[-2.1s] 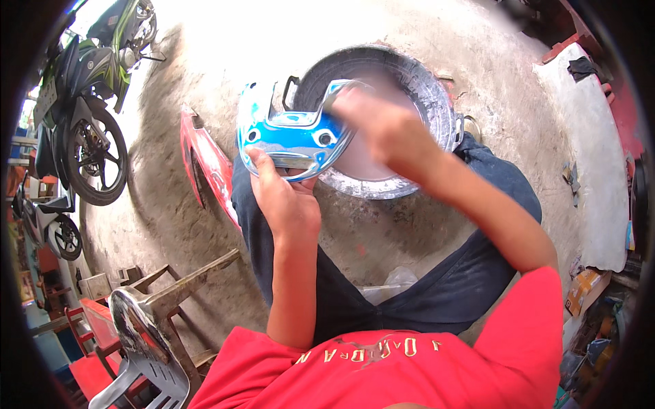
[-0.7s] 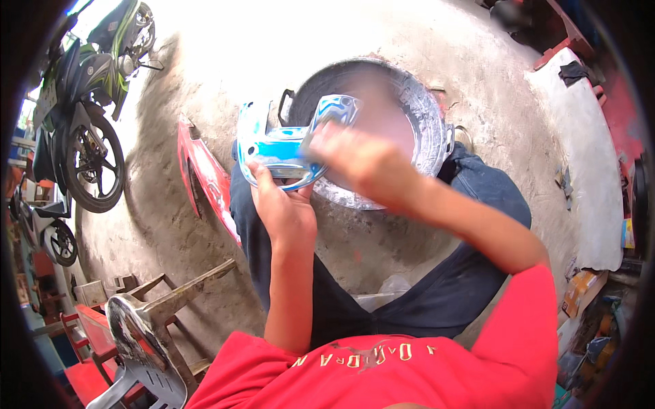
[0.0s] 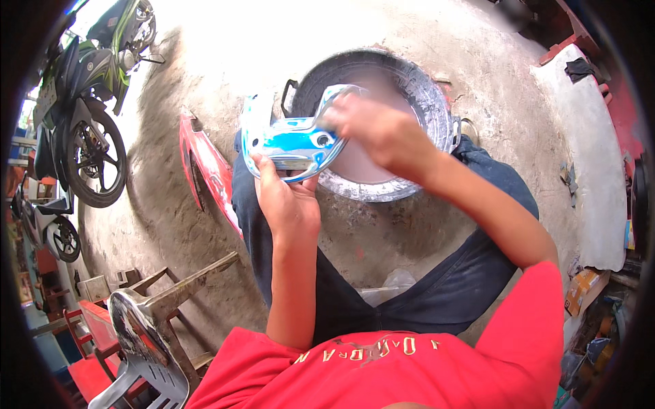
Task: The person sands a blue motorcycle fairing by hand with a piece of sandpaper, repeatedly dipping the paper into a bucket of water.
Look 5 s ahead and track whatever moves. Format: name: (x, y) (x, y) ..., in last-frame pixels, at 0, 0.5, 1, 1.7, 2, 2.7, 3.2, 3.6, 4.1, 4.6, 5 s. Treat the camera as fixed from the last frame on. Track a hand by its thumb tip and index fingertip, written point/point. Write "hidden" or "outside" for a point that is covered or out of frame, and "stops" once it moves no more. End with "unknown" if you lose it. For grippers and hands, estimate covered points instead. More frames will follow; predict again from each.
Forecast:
gray piece of sandpaper: (325, 116) (318, 152) (322, 149) (336, 104) (328, 109) (314, 155) (311, 150) (338, 91) (316, 143) (308, 159) (328, 99)
left hand: (256, 156)/(272, 135) (256, 154)/(273, 134) (252, 155)/(268, 135) (255, 156)/(271, 135) (252, 155)/(268, 133) (255, 153)/(272, 132) (247, 154)/(267, 133) (248, 151)/(271, 131) (251, 152)/(272, 131) (243, 154)/(263, 132) (251, 158)/(268, 133)
right hand: (345, 139)/(331, 119) (335, 174)/(320, 153) (332, 173)/(320, 153) (353, 128)/(341, 106) (340, 142)/(324, 121) (341, 165)/(317, 153) (340, 156)/(321, 144) (356, 113)/(340, 102) (339, 148)/(322, 137) (331, 179)/(313, 164) (350, 120)/(332, 105)

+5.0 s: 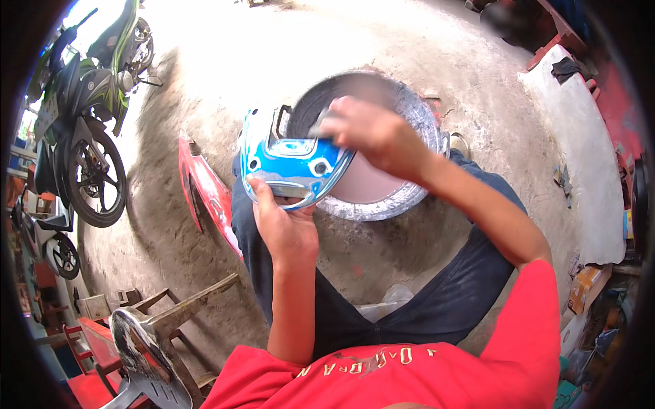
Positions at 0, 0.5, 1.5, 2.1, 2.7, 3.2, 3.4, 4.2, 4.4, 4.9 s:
blue motorcycle fairing: (287, 167) (287, 163) (281, 164) (305, 155) (305, 156) (301, 155) (290, 158) (281, 166) stops
gray piece of sandpaper: (321, 125) (324, 120) (305, 191) (337, 109) (330, 123) (339, 108) (310, 167) (323, 146) (333, 113) (306, 180)
left hand: (251, 181)/(267, 158) (252, 179)/(269, 157) (254, 179)/(268, 159) (287, 171)/(295, 150) (270, 169)/(294, 142) (271, 167)/(294, 143) (275, 171)/(291, 152) (256, 172)/(271, 152) (258, 171)/(273, 153) (260, 177)/(276, 156)
right hand: (342, 144)/(326, 130) (338, 135)/(327, 122) (336, 193)/(315, 183) (351, 142)/(339, 126) (351, 142)/(338, 124) (365, 125)/(348, 111) (338, 178)/(321, 160) (348, 155)/(327, 135) (350, 128)/(339, 113) (335, 191)/(316, 178)

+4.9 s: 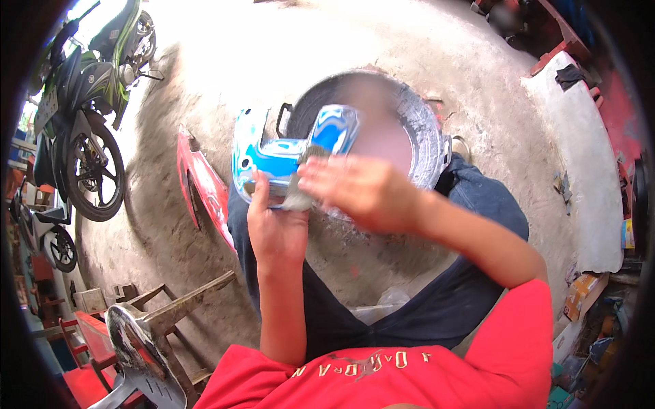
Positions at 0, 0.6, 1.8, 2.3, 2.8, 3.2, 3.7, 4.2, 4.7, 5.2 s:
blue motorcycle fairing: (276, 166) (280, 165) (285, 163) (291, 157) (286, 161) (293, 161) (285, 160) (289, 162) (290, 160) (280, 159)
gray piece of sandpaper: (302, 182) (303, 176) (342, 110) (318, 146) (311, 167) (338, 117) (307, 171) (323, 139) (344, 107) (329, 132)
left hand: (255, 179)/(272, 158) (259, 177)/(275, 157) (261, 171)/(273, 153) (274, 171)/(285, 154) (271, 170)/(283, 153) (273, 171)/(287, 153) (271, 169)/(286, 151) (264, 172)/(282, 153) (264, 172)/(281, 154) (255, 175)/(273, 156)
right hand: (331, 194)/(311, 181) (331, 182)/(314, 170) (367, 126)/(348, 113) (350, 159)/(330, 146) (336, 190)/(311, 175) (361, 140)/(345, 120) (340, 186)/(312, 175) (351, 159)/(330, 139) (365, 133)/(348, 116) (356, 149)/(337, 130)

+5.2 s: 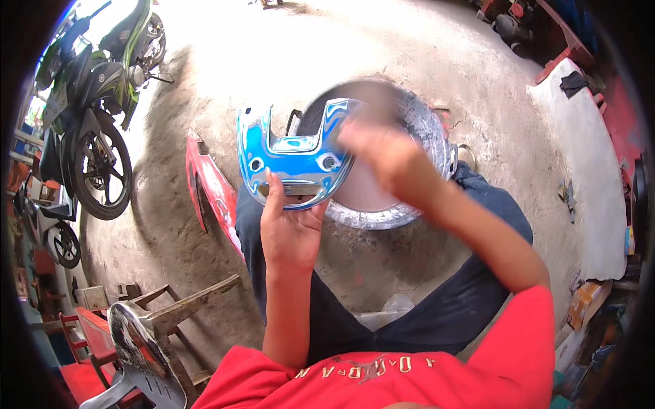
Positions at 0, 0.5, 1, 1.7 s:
blue motorcycle fairing: (293, 164) (300, 162) (309, 166) (296, 161)
gray piece of sandpaper: (341, 138) (322, 187) (341, 131) (322, 180)
left hand: (268, 178)/(286, 160) (282, 171)/(299, 155) (281, 176)/(300, 159) (274, 176)/(293, 159)
right hand: (367, 156)/(349, 137) (345, 205)/(327, 186) (363, 153)/(348, 133) (350, 195)/(332, 179)

